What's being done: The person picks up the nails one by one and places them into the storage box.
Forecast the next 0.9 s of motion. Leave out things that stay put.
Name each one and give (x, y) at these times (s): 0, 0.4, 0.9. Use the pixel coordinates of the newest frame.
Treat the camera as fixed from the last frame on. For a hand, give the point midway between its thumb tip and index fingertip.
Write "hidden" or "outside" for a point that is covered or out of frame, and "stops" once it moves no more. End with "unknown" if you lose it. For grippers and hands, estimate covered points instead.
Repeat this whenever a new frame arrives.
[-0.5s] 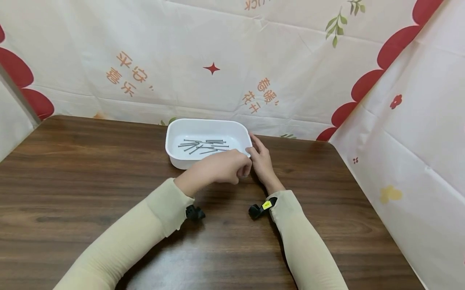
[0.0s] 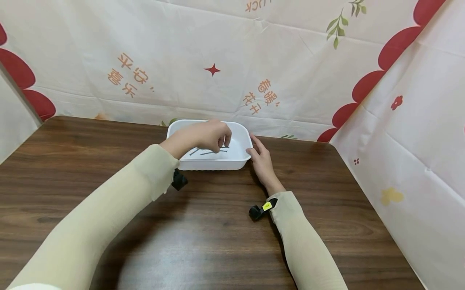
gray metal nail: (224, 147) (218, 142) (216, 142)
left hand: (228, 148) (221, 141) (218, 143)

